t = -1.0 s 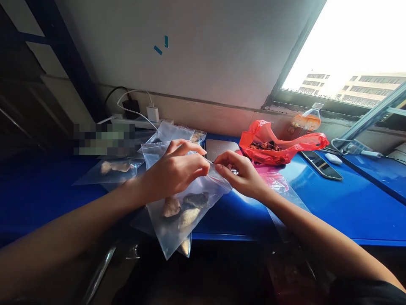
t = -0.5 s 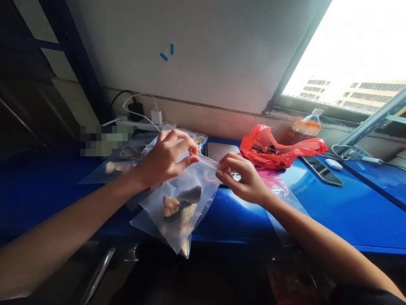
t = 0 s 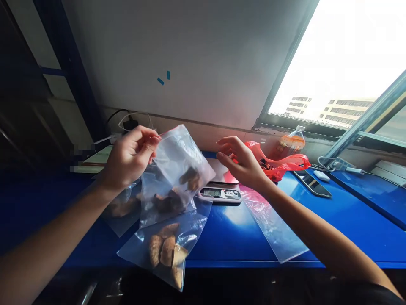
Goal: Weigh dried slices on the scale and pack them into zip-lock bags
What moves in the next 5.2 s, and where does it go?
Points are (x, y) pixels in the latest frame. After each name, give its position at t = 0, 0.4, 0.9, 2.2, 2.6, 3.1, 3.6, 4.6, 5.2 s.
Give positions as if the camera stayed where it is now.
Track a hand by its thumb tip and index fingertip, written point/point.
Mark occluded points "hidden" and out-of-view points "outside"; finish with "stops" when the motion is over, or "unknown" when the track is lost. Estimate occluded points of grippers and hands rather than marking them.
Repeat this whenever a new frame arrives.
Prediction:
zip-lock bag for dark dried slices: (184, 165) (194, 140) (290, 158) (272, 146) (275, 138) (280, 140) (250, 94) (209, 199) (221, 242)
left hand: (159, 139)/(160, 140) (150, 134)/(151, 140) (195, 196)/(202, 192) (202, 218)/(204, 221) (200, 215)/(204, 221) (198, 216)/(198, 220) (193, 170)/(201, 161) (180, 172)/(169, 184) (195, 192)/(189, 200)
right hand: (218, 155)/(219, 146) (220, 209)/(212, 193) (285, 181)/(286, 176) (278, 144)/(278, 152) (279, 133)/(278, 134) (290, 125)/(294, 128) (294, 127)/(300, 110) (238, 153)/(221, 161) (200, 194)/(199, 195)

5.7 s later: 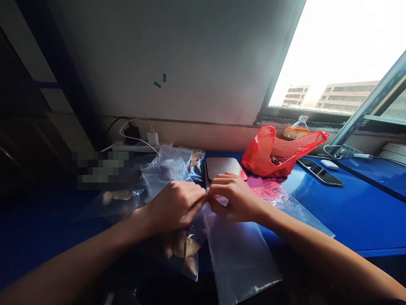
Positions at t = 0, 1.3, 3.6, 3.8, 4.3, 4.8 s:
zip-lock bag for dark dried slices: (241, 252) (214, 218) hidden (312, 226) (297, 215) (297, 215)
zip-lock bag for orange and dark slices: (162, 178) (162, 178) (174, 192) (175, 191) (176, 193) (187, 211)
left hand: (205, 198)/(200, 207) (188, 174)/(190, 178) (164, 164)/(163, 159) (167, 167)/(167, 163) (168, 166)/(166, 166) (188, 171)/(188, 174)
right hand: (213, 201)/(215, 207) (218, 175)/(220, 180) unknown

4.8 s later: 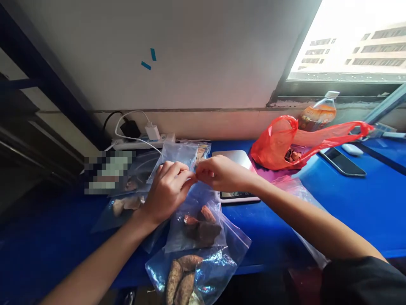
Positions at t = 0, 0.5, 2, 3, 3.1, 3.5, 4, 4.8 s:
zip-lock bag for orange and dark slices: (197, 216) (205, 224) (195, 206) (196, 202) (195, 203) (210, 253) (202, 243) (270, 257)
zip-lock bag of thick tan slices: (193, 271) (193, 271) hidden outside outside (188, 137) (182, 163) (182, 163)
left hand: (194, 177)/(194, 178) (203, 191)/(205, 195) (195, 179)/(188, 175) (196, 177)/(192, 174) (193, 177)/(191, 176) (206, 202)/(205, 206) (205, 195)/(202, 196) (248, 267)/(241, 272)
right hand: (204, 176)/(200, 180) (213, 176)/(218, 180) (197, 299)/(187, 282) outside/(247, 301) outside (221, 147)/(200, 139) (232, 180)/(217, 175) (236, 222)/(223, 230)

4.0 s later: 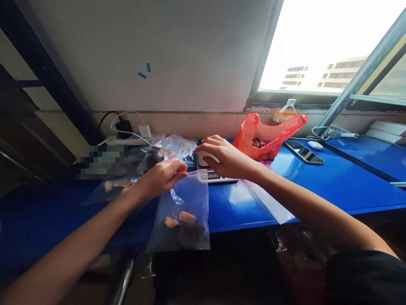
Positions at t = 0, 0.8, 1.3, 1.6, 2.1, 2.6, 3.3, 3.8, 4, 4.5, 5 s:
zip-lock bag for orange and dark slices: (182, 212) (240, 216) (224, 216) (214, 216) (225, 211) (208, 215) (206, 226) (216, 205) (222, 192) (218, 144) (280, 103)
left hand: (185, 172)/(183, 175) (223, 234)/(216, 236) (212, 220)/(207, 223) (221, 203)/(211, 215) (218, 206)/(213, 216) (220, 205)/(208, 215) (219, 189)/(206, 193) (219, 179)/(209, 178) (212, 171)/(204, 175) (206, 125)/(199, 135) (263, 94)/(258, 98)
right hand: (207, 157)/(195, 154) (210, 190)/(199, 197) (203, 204)/(187, 190) (209, 191)/(194, 185) (208, 197)/(194, 185) (210, 191)/(197, 184) (211, 176)/(202, 175) (228, 169)/(219, 165) (230, 159)/(231, 162) (251, 134)/(246, 131) (287, 130)/(280, 127)

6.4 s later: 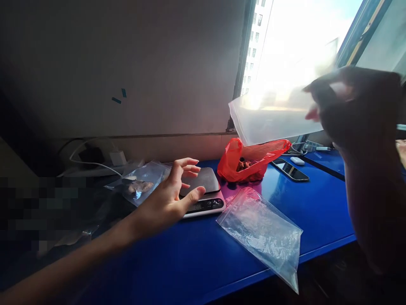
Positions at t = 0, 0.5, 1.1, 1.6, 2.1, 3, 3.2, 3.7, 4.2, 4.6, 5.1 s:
zip-lock bag for orange and dark slices: (279, 114) (199, 186) (202, 276) (222, 250) (223, 245) (245, 279) (247, 278) (234, 275) (217, 268) (232, 288) (226, 267)
left hand: (204, 186)/(198, 163) (165, 180)/(176, 184) (196, 212)/(187, 219) (195, 208)/(190, 222) (183, 208)/(178, 221) (197, 225)/(194, 233) (198, 226)/(197, 233) (188, 222)/(182, 240) (166, 220)/(156, 242) (192, 228)/(193, 235) (178, 224)/(176, 240)
right hand: (314, 85)/(303, 93) (223, 169)/(223, 174) (219, 186)/(222, 199) (218, 193)/(226, 203) (224, 187)/(229, 197) (203, 223)/(202, 224) (206, 223)/(196, 222) (206, 211)/(198, 208) (235, 179)/(226, 178) (207, 226)/(209, 231) (217, 199)/(220, 205)

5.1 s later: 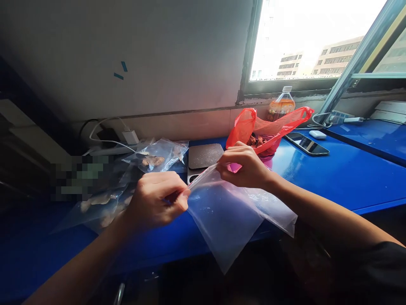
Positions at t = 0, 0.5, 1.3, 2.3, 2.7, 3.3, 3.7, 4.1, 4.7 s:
zip-lock bag for orange and dark slices: (223, 216) (211, 194) (267, 182) (279, 178) stops
zip-lock bag of thick tan slices: (152, 158) (152, 158) (149, 161) (184, 193) (188, 195) (187, 205) (187, 212) (187, 216) (176, 222)
left hand: (184, 188)/(183, 202) (170, 176)/(173, 187) (149, 149)/(143, 142) (180, 181)/(195, 169) (180, 183)/(197, 174) (200, 193)/(205, 190) (202, 196)/(206, 195) (195, 193)/(206, 197) (194, 182)/(195, 188)
right hand: (222, 169)/(224, 175) (233, 144)/(227, 152) (260, 153)/(262, 150) (211, 172)/(209, 176) (214, 184)/(206, 177) (208, 187)/(205, 172) (205, 196)/(203, 172) (212, 194)/(210, 179) (208, 206)/(204, 197)

